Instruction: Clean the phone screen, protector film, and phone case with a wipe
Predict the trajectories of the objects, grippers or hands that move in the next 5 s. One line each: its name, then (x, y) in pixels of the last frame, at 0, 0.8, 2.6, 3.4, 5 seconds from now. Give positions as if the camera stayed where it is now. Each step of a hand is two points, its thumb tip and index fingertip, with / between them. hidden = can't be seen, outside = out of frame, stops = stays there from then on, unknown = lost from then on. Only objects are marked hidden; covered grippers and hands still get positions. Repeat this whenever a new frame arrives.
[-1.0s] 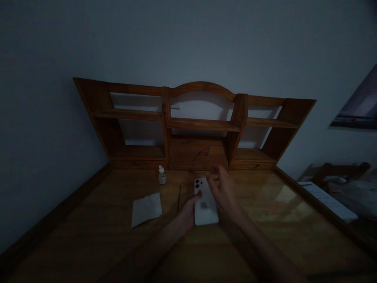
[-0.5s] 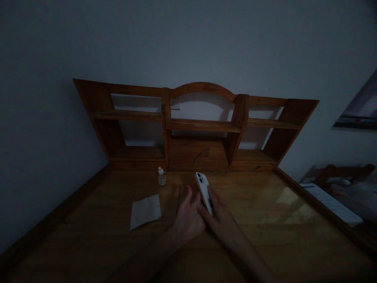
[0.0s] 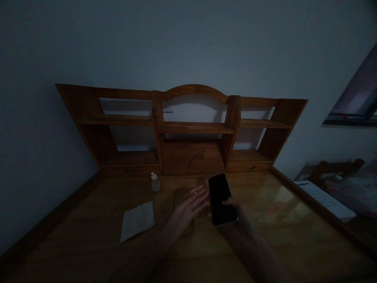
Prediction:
white smartphone with black screen: (222, 200) (219, 194) (218, 216) (219, 214) (210, 212)
clear phone case: (184, 213) (184, 213) (198, 206) (206, 212) (209, 214)
left hand: (195, 193)/(203, 188) (175, 195)/(175, 196) (186, 192)/(189, 192) (188, 188)/(197, 195) unknown
right hand: (221, 201)/(214, 195) (219, 191)/(215, 190) (216, 209)/(211, 207) (216, 207)/(216, 209) (212, 199)/(212, 201)

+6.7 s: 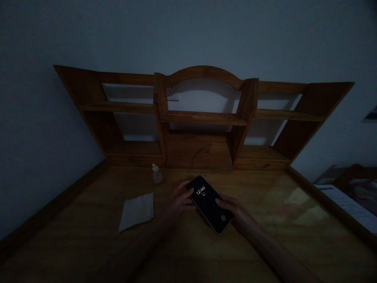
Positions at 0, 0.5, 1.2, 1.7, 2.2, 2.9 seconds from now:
white smartphone with black screen: (209, 204) (203, 218) (207, 201) (203, 201) (203, 204) (204, 199)
clear phone case: (209, 205) (203, 219) (207, 203) (203, 203) (203, 206) (204, 201)
left hand: (196, 188)/(191, 182) (195, 189)/(192, 192) (199, 192)/(193, 189) (197, 192)/(193, 189) (198, 193)/(195, 192) (202, 201)/(200, 196)
right hand: (216, 200)/(210, 200) (210, 211)/(207, 215) (213, 205)/(207, 198) (212, 207)/(204, 206) (210, 211)/(203, 209) (212, 205)/(206, 207)

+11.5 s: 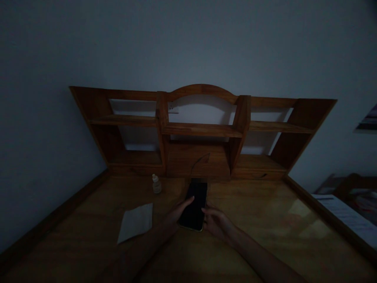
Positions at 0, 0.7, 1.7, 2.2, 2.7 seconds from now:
white smartphone with black screen: (194, 206) (196, 205) (198, 207) (194, 214) (196, 212)
left hand: (194, 196)/(198, 201) (196, 196)/(199, 199) (198, 214)/(204, 203) (199, 205)/(200, 204) (189, 190)/(203, 202)
right hand: (202, 212)/(198, 202) (201, 222)/(198, 198) (199, 229)/(198, 197) (201, 235)/(194, 205) (201, 220)/(196, 203)

